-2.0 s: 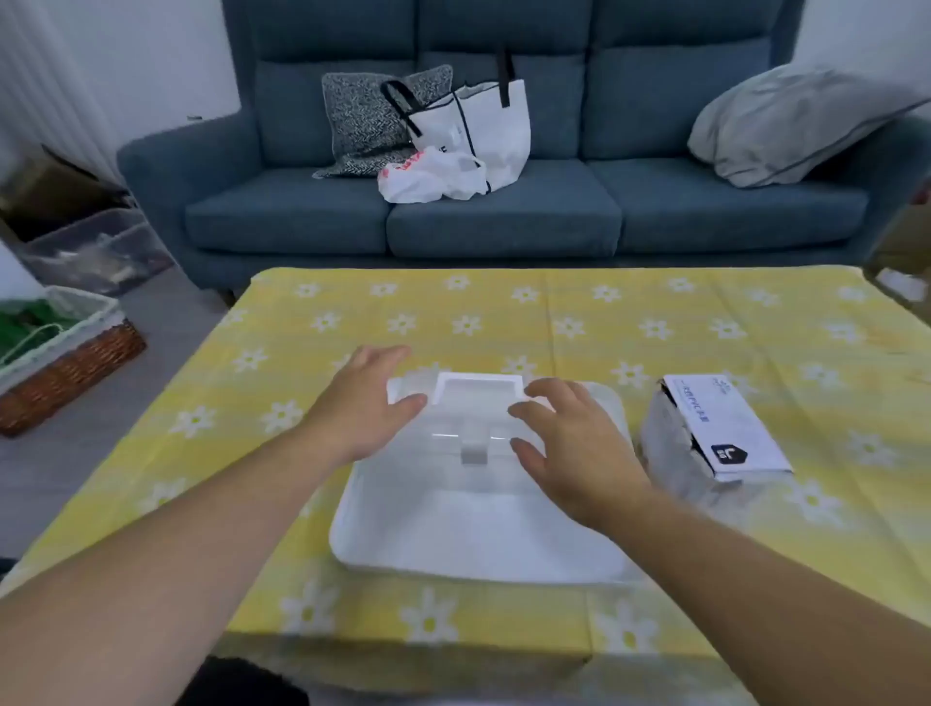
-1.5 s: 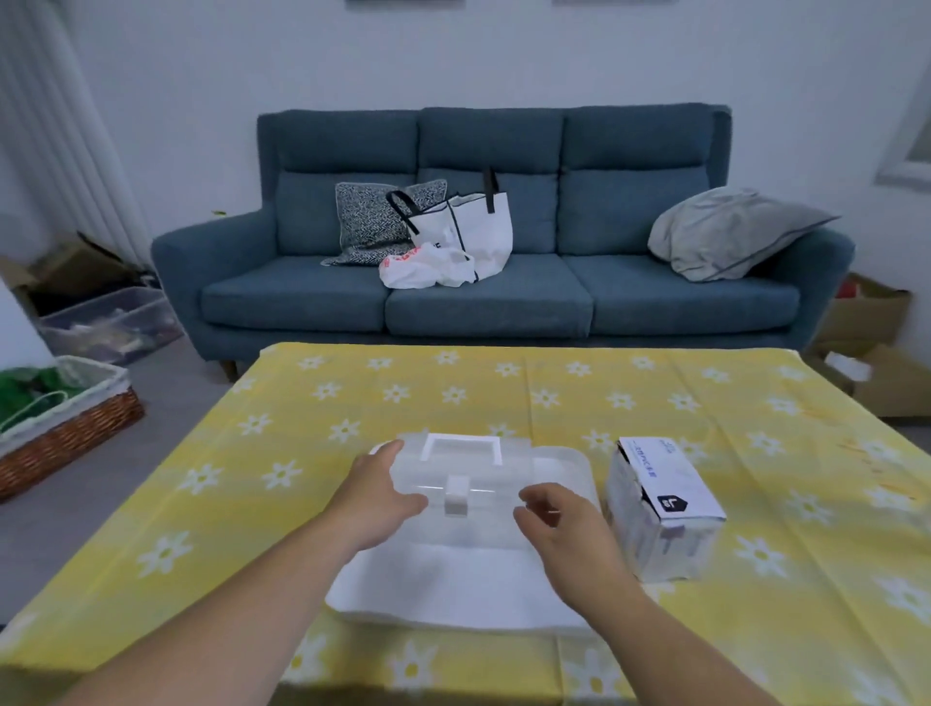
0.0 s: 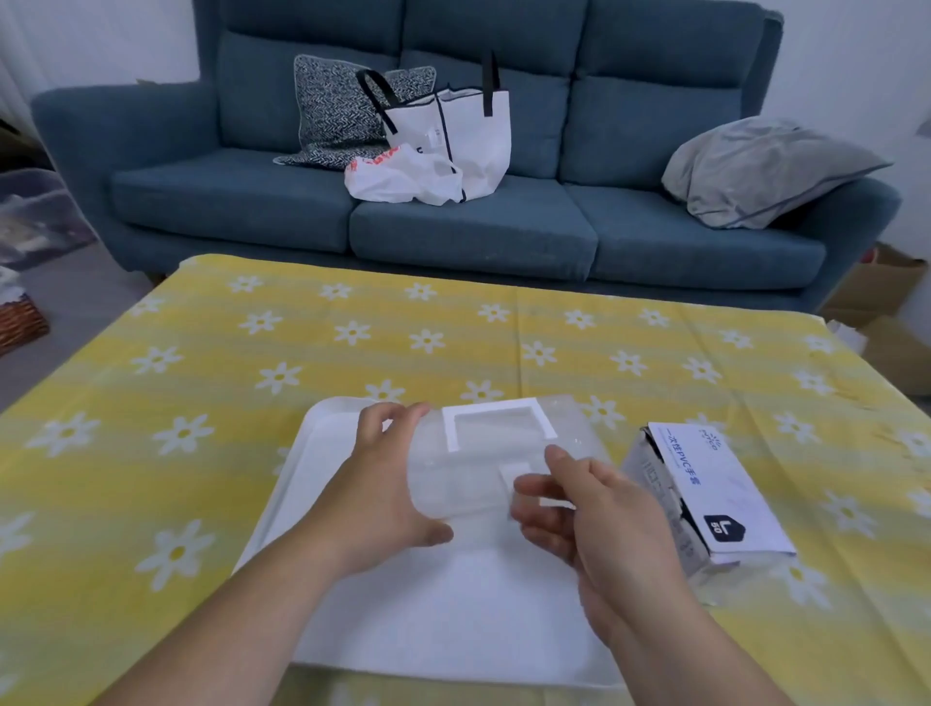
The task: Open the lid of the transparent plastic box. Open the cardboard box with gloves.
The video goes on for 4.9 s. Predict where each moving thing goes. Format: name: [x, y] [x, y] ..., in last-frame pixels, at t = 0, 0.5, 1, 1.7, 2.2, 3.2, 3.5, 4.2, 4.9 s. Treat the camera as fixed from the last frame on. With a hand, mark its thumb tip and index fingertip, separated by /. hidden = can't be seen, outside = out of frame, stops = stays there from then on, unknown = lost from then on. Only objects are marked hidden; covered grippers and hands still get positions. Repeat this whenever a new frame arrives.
transparent plastic box: [492, 463] [476, 472] [448, 476] [455, 485] [495, 464] stops
cardboard glove box: [706, 509] [706, 509] [706, 509] [665, 511] [694, 507] [771, 521] [775, 529] [765, 496] [776, 520]
left hand: [456, 530]/[431, 400] [426, 488]/[406, 389] [302, 339]/[369, 389] [400, 384]/[359, 356] [661, 493]/[673, 437] [755, 484]/[716, 466] [779, 550]/[745, 567] [738, 545]/[746, 512] [646, 463]/[660, 455]
right hand: [545, 453]/[549, 484] [541, 497]/[560, 448] [537, 539]/[539, 496] [678, 451]/[682, 422] [748, 480]/[720, 448] [854, 435]/[791, 477] [806, 448]/[776, 513] [716, 470]/[694, 390] [722, 465]/[711, 457]

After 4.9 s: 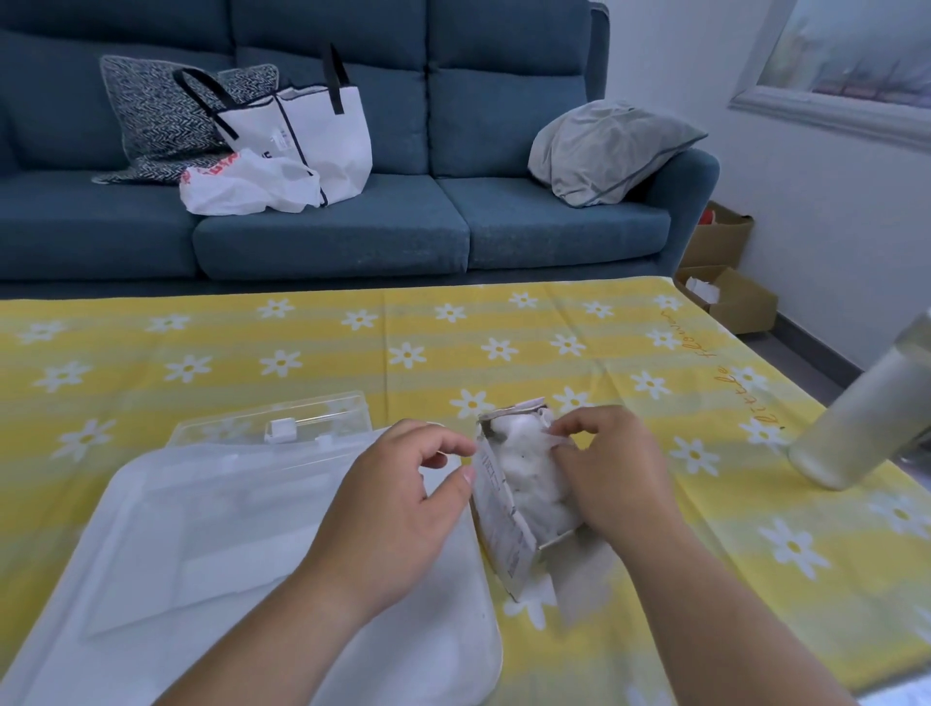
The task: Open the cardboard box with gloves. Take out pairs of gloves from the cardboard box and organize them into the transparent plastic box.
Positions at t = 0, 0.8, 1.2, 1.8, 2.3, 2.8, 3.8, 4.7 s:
translucent white glove: [527, 466] [477, 439] [464, 455] [457, 487] [397, 438] [387, 450] [357, 445] [369, 498]
translucent white glove: hidden [502, 453] [519, 482] [516, 485] [536, 478] [536, 478] [536, 478] [465, 491]
left hand: [468, 462]/[480, 450] [458, 423]/[476, 436] [408, 406]/[446, 408] [441, 424]/[477, 426] [380, 357]/[358, 430] [330, 350]/[337, 410] [306, 361]/[371, 362] [359, 389]/[425, 420]
right hand: [559, 443]/[545, 437] [492, 450]/[500, 371] [519, 439]/[512, 418] [509, 434]/[486, 439] [580, 394]/[589, 354] [444, 392]/[416, 427] [633, 404]/[623, 429] [514, 362]/[480, 350]

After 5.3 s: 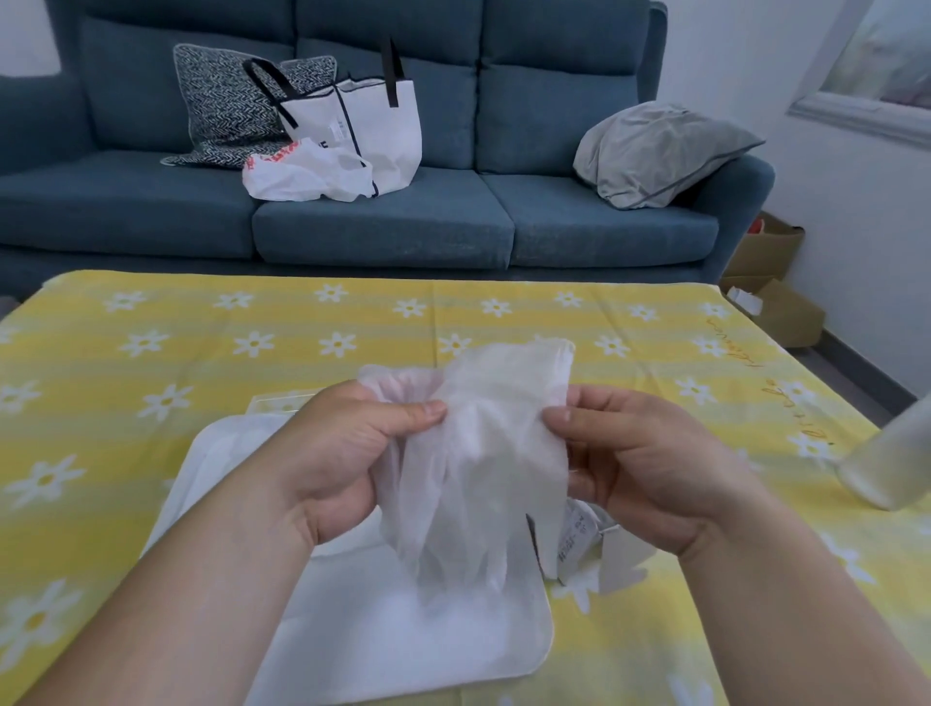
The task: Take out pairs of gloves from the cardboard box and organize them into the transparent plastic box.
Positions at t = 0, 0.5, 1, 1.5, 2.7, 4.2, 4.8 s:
translucent white glove: [422, 473] [437, 448] [442, 458] [476, 490] [465, 446] [336, 518] [364, 517]
translucent white glove: [498, 459] [555, 447] [507, 501] [493, 490] [476, 450] [345, 517] [372, 516]
left hand: [444, 411]/[475, 392] [419, 378]/[472, 374] [428, 353]/[526, 393] [494, 411]/[531, 408] [470, 519]/[494, 451] [311, 532]/[291, 514] [330, 513]/[317, 519]
right hand: [547, 417]/[520, 421] [591, 368]/[556, 372] [539, 375]/[497, 371] [503, 400]/[462, 392] [462, 365]/[463, 391] [393, 527]/[381, 541] [514, 408]/[498, 418]

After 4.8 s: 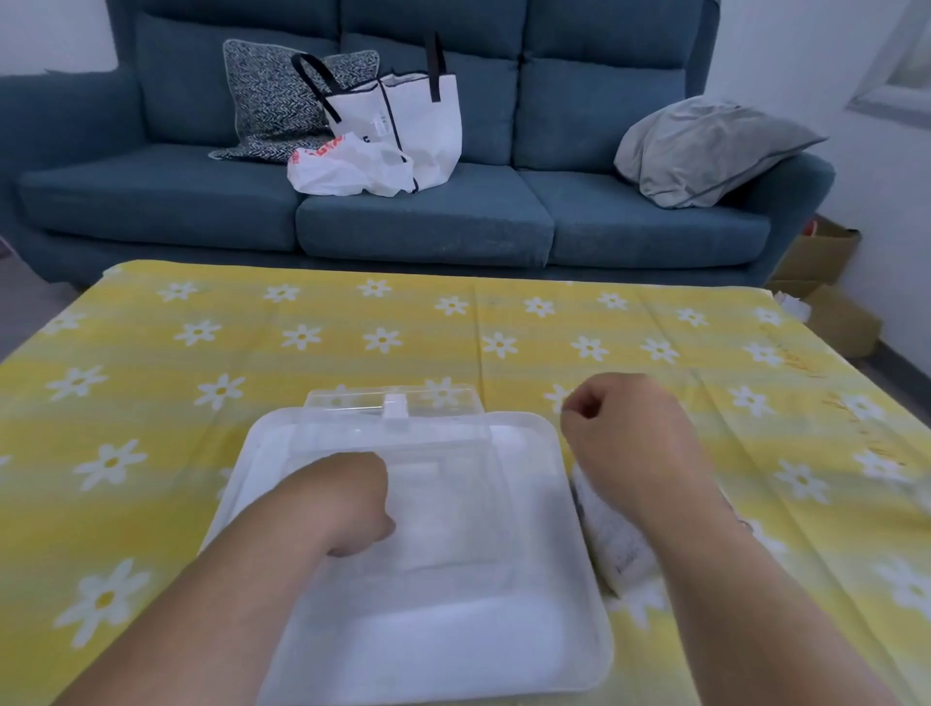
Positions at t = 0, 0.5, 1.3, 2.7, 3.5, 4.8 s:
translucent white glove: [422, 517] [443, 545] [443, 545] hidden hidden hidden
translucent white glove: [429, 517] [450, 546] [450, 546] hidden hidden hidden
translucent white glove: [648, 473] [648, 467] [655, 469] [547, 374] [580, 457] [507, 428]
translucent white glove: hidden hidden hidden [674, 446] [674, 446] [668, 406]
left hand: [387, 511]/[373, 516] [515, 424]/[521, 438] [661, 501]/[667, 435] [521, 345]/[555, 330] [580, 432]/[582, 416] [486, 359]/[518, 354]
right hand: [581, 414]/[562, 423] [684, 460]/[669, 469] [653, 463]/[649, 471] [714, 376]/[720, 354] [647, 421]/[720, 399] [708, 381]/[710, 383]

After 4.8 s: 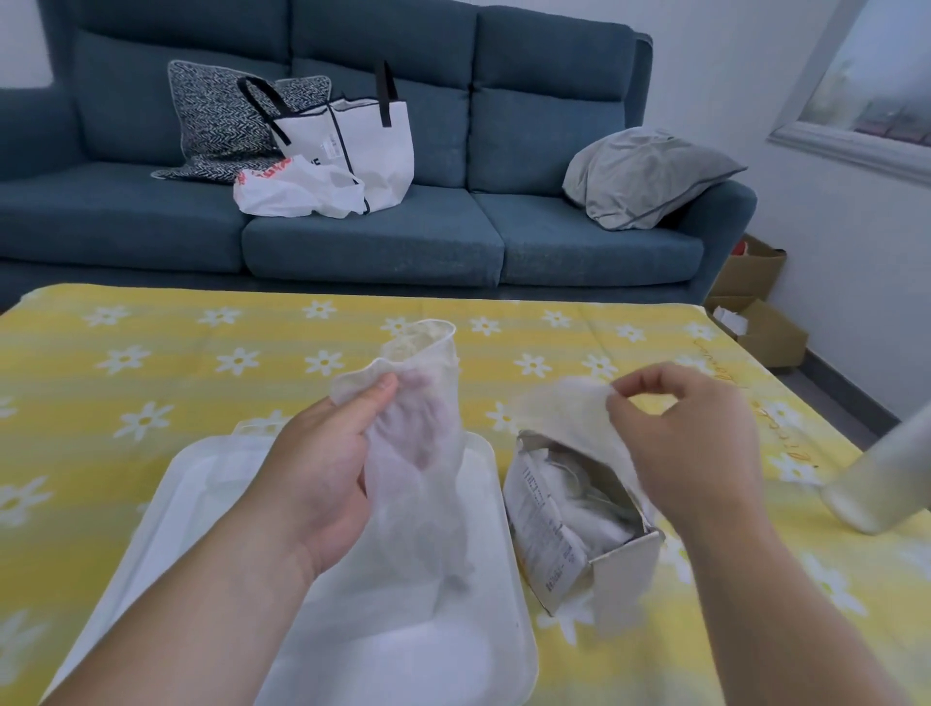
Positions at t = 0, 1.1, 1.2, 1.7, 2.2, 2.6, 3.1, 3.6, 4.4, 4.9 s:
translucent white glove: [415, 451] [386, 501] [387, 506] [341, 504] [348, 530] [363, 560] [379, 549] [361, 552] [347, 585] [284, 605]
translucent white glove: [582, 422] [523, 456] [540, 455] [441, 514] [423, 488] [435, 527] [439, 526] [416, 532] [409, 559] [386, 565]
left hand: [397, 383]/[430, 377] [378, 373]/[463, 386] [373, 373]/[456, 386] [385, 349]/[475, 395] [375, 405]/[426, 388] [421, 477]/[471, 431] [450, 437]/[480, 427] [439, 444]/[463, 432] [467, 469]/[488, 452] [452, 477]/[485, 454]
right hand: [614, 397]/[614, 399] [580, 437]/[533, 385] [588, 443]/[543, 389] [502, 451]/[474, 412] [538, 388]/[503, 374] [488, 414]/[477, 432] [475, 439]/[495, 415] [474, 450]/[476, 431] [470, 439]/[461, 448] [447, 436]/[430, 437]

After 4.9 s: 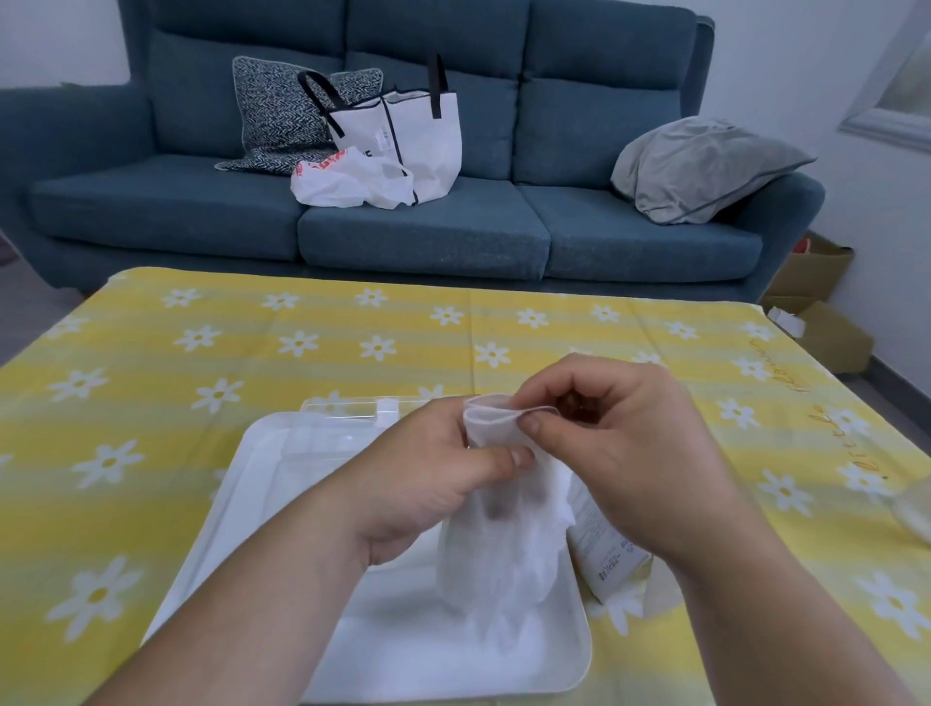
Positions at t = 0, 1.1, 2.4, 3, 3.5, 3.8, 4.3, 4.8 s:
translucent white glove: [506, 521] [325, 423] [361, 513] [413, 507] [413, 507] [413, 507] hidden hidden
translucent white glove: [509, 521] [335, 422] [365, 513] [420, 507] [420, 507] [420, 507] hidden hidden
translucent white glove: hidden hidden [629, 490] [606, 462] [652, 434] [609, 461] [552, 419] [535, 456]
left hand: [525, 458]/[557, 438] [342, 456]/[354, 442] [339, 536]/[354, 519] [511, 444]/[520, 455] [556, 434]/[555, 390] [601, 457]/[596, 437] [563, 395]/[518, 411] [533, 473]/[540, 438]
right hand: [523, 418]/[511, 417] [490, 419]/[484, 429] [400, 520]/[396, 494] [638, 496]/[622, 506] [668, 401]/[650, 412] [640, 436]/[608, 421] [589, 438]/[534, 406] [574, 424]/[554, 418]

